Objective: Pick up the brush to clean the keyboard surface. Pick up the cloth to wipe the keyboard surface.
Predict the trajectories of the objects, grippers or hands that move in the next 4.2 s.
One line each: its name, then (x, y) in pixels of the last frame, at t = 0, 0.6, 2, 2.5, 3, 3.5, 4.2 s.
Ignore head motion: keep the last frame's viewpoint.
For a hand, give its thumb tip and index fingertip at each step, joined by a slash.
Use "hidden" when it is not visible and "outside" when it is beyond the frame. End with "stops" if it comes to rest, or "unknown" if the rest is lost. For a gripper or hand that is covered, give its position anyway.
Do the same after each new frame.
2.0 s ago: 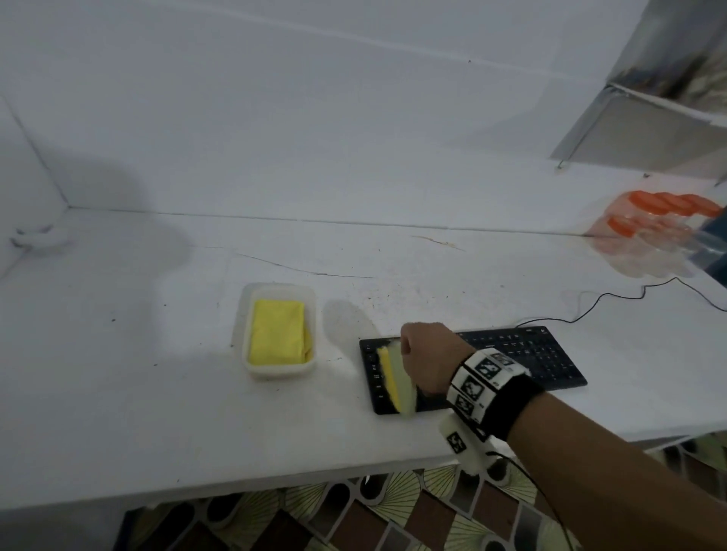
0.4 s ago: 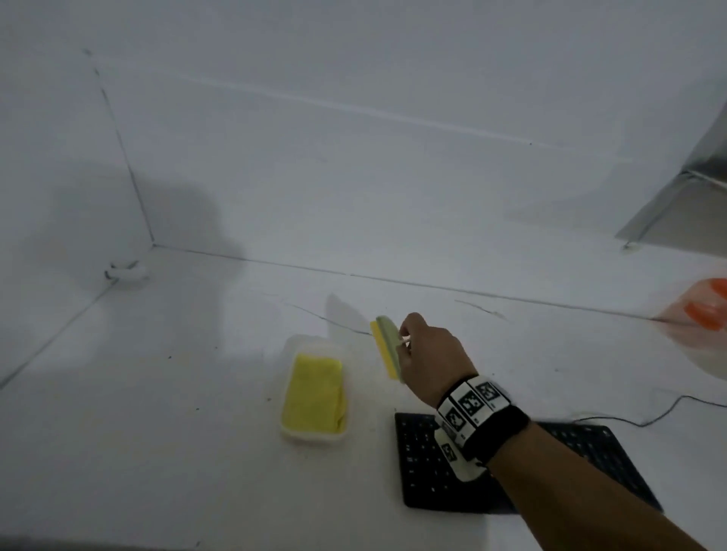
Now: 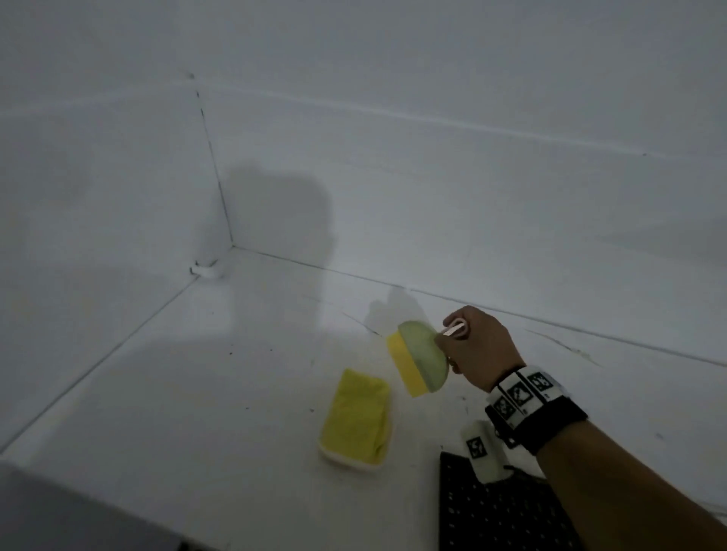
yellow cloth: (357, 417) (357, 417) (370, 374) (521, 443) outside outside outside

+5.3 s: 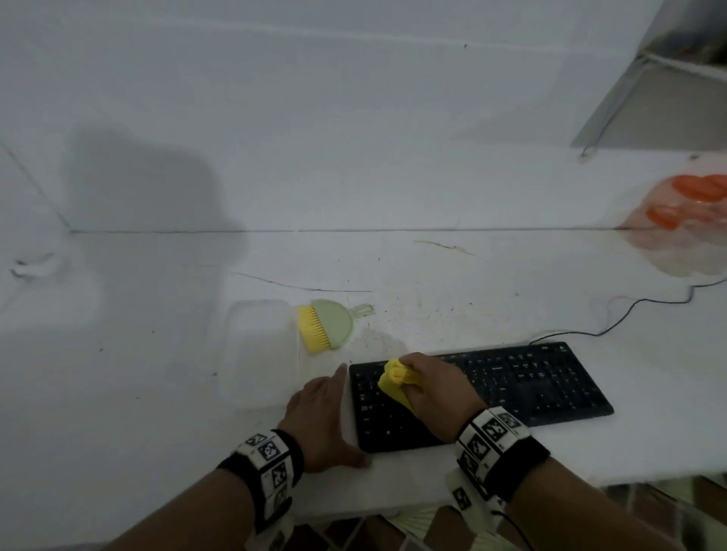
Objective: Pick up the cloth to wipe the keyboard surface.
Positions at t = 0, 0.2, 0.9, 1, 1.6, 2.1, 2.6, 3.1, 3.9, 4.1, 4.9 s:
yellow cloth: (396, 382) (395, 375) (380, 381) (370, 357) (378, 361) (368, 381) (372, 393) (379, 399) (403, 413) (398, 440) (398, 421)
left hand: (373, 459)/(341, 360) (368, 453)/(346, 355) (365, 448)/(350, 359) (365, 448)/(350, 360) (365, 448)/(352, 360) (365, 449)/(351, 360) (364, 448)/(350, 359) (365, 449)/(349, 359) (365, 449)/(349, 360) (368, 449)/(349, 359) (386, 450)/(363, 375)
right hand: (400, 379)/(397, 364) (397, 374)/(397, 358) (384, 378)/(387, 381) (381, 365)/(376, 359) (393, 365)/(384, 358) (382, 379)/(376, 377) (389, 396)/(378, 390) (398, 411)/(382, 396) (427, 425)/(396, 403) (420, 452)/(392, 426) (425, 438)/(394, 409)

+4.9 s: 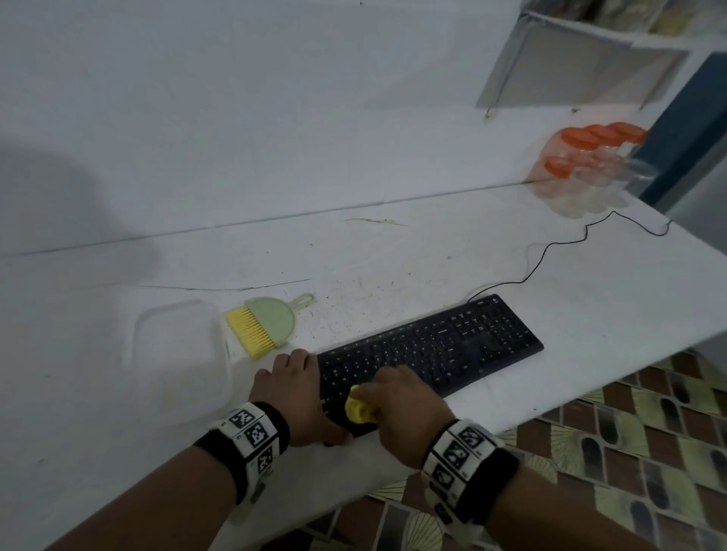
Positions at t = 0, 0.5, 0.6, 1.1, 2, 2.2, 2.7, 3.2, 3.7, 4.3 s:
yellow cloth: (359, 407) (366, 407) (412, 386) (407, 381) (357, 391) (397, 370) (335, 378) (355, 392) (373, 367) (382, 366)
right hand: (388, 416)/(353, 395) (391, 412)/(360, 392) (426, 391)/(407, 375) (421, 398)/(411, 385) (382, 403)/(358, 380) (416, 378)/(399, 361) (356, 387)/(340, 376) (380, 403)/(354, 391) (394, 371)/(369, 365) (407, 371)/(380, 366)

